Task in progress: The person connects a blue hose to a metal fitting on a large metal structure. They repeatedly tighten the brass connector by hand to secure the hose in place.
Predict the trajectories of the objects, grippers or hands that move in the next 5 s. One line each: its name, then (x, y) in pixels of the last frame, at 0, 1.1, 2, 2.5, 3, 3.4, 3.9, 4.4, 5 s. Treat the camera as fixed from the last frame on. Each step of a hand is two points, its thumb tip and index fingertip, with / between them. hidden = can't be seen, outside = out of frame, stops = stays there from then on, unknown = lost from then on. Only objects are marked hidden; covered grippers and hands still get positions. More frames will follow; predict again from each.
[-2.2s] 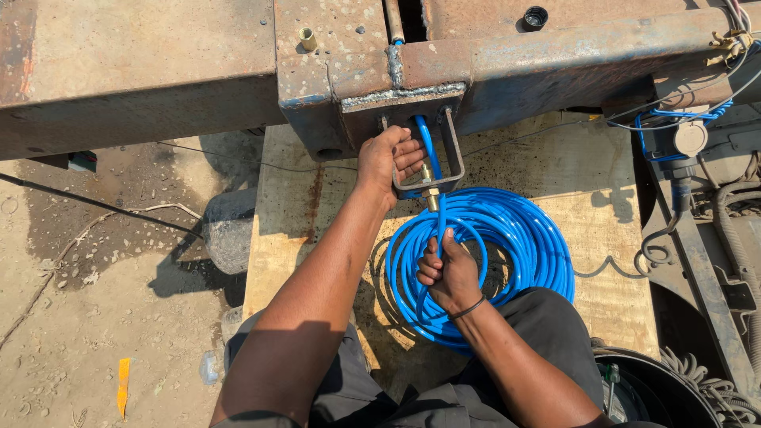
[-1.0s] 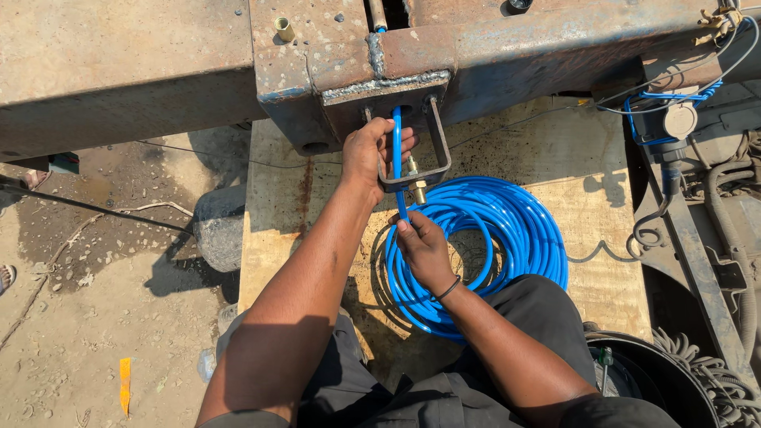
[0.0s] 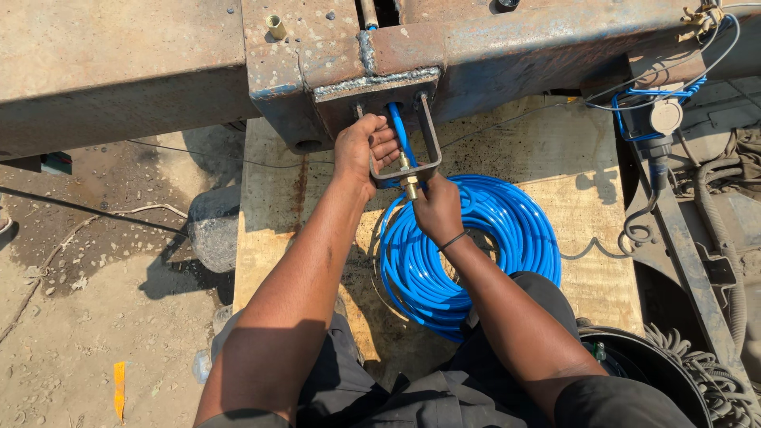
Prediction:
left hand: (377, 117)/(388, 123) (374, 115)/(383, 122) (377, 117)/(388, 123) (377, 120)/(383, 130) (378, 120)/(390, 125) (354, 117)/(384, 132) (389, 140)/(406, 135) (386, 124)/(404, 122) (376, 126)/(393, 129)
right hand: (414, 182)/(417, 174) (421, 193)/(420, 198) (406, 184)/(411, 175) (404, 201)/(408, 204) (403, 196)/(409, 211) (395, 216)/(400, 221) (420, 203)/(411, 220) (405, 195)/(397, 199) (392, 209)/(394, 208)

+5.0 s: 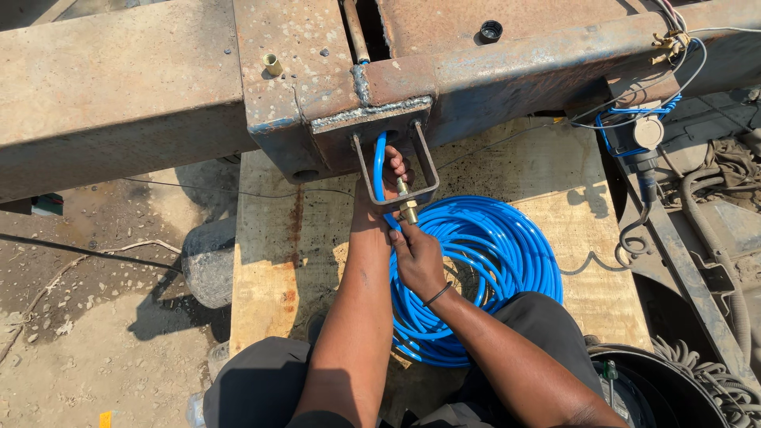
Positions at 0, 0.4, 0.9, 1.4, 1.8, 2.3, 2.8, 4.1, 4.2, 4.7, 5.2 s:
coiled blue hose: (467, 264) (474, 270) (473, 267) (472, 268) (474, 266) (476, 268) (484, 265) (473, 263) (473, 264) (473, 267) (459, 266)
left hand: (374, 151)/(390, 154) (388, 161)/(403, 162) (389, 155)/(403, 159) (372, 153)/(392, 155) (383, 161)/(400, 163) (352, 150)/(384, 150) (360, 151)/(383, 155) (355, 150)/(379, 158) stops
right hand: (394, 231)/(395, 230) (421, 241)/(420, 249) (413, 234)/(414, 246) (407, 238)/(407, 245) (434, 246)/(439, 247) (435, 245)/(437, 244) (431, 244)/(435, 230) (422, 286)/(426, 280) (421, 285)/(425, 281) (441, 250)/(448, 234) (396, 225)/(403, 227)

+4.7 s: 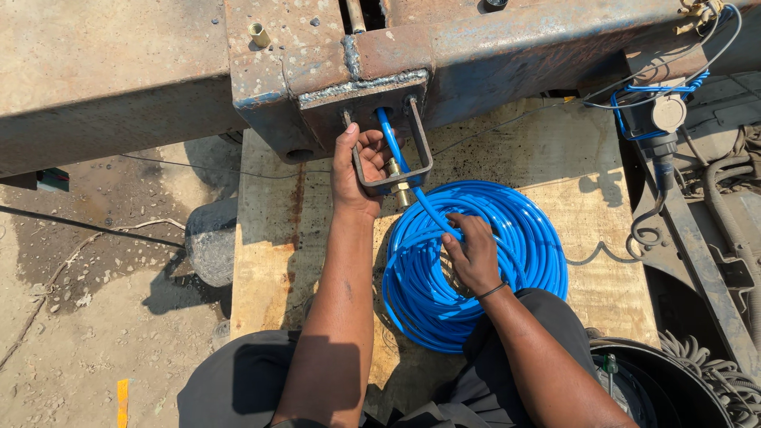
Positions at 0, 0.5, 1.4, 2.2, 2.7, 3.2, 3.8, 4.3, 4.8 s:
coiled blue hose: (472, 252) (458, 252) (456, 251) (466, 251) (469, 249) (468, 250) (465, 251) stops
right hand: (440, 234)/(449, 218) (395, 207)/(403, 209) (402, 249)/(409, 252) (419, 251)/(426, 253) (418, 244)/(423, 260) (397, 246)/(404, 263) (418, 232)/(425, 232) (410, 219)/(421, 217) (397, 215)/(405, 207)

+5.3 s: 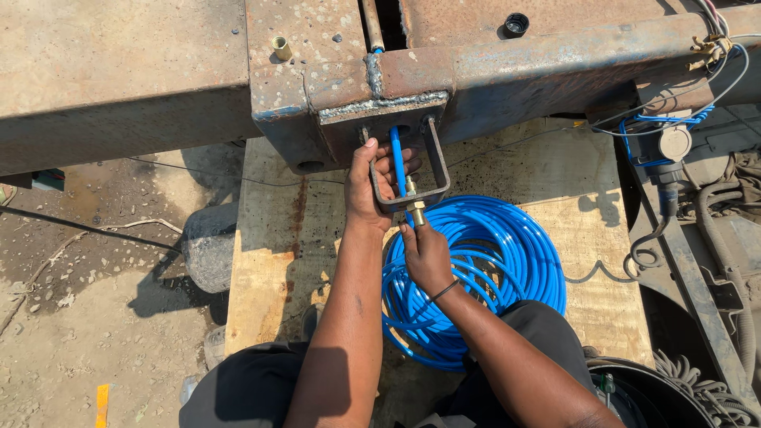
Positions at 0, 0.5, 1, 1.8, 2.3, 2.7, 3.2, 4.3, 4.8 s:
right hand: (408, 224)/(412, 219) (421, 222)/(424, 215) (419, 223)/(420, 222) (420, 221)/(421, 228) (412, 213)/(412, 209) (416, 240)/(412, 245) (399, 249)/(400, 252) (405, 214)/(411, 215) (418, 230)/(428, 234)

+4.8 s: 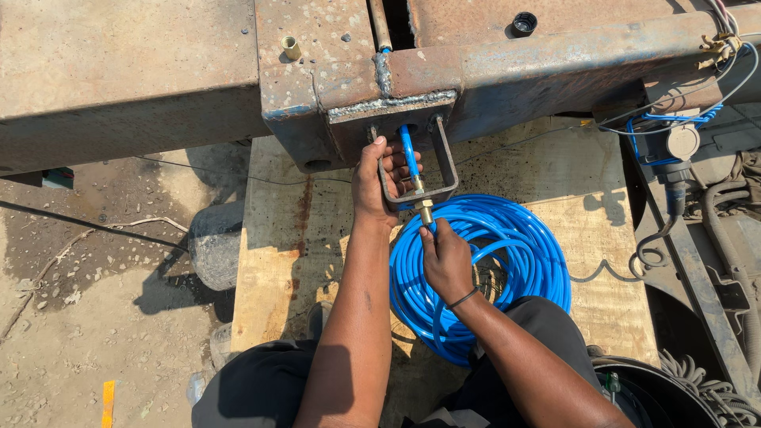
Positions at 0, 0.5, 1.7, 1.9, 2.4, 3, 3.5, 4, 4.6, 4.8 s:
right hand: (424, 230)/(434, 234) (437, 254)/(445, 260) (440, 250)/(448, 265) (437, 231)/(433, 233) (434, 245)/(442, 251) (418, 234)/(421, 234) (396, 285)/(400, 296) (400, 286)/(411, 294) stops

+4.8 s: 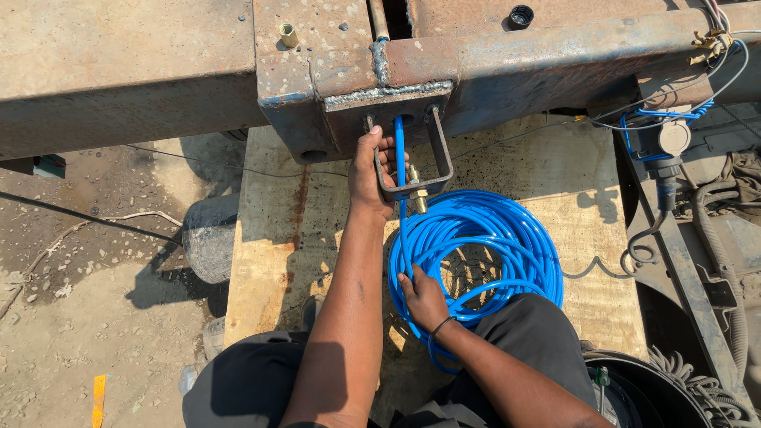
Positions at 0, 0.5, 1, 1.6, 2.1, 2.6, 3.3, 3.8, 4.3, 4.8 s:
right hand: (399, 276)/(408, 281) (400, 274)/(409, 279) (404, 257)/(411, 259) (403, 258)/(411, 260) (404, 258)/(410, 259) (403, 260)/(409, 262) (403, 259)/(409, 261) (402, 259)/(409, 260) (404, 260)/(410, 264) (401, 266)/(406, 267)

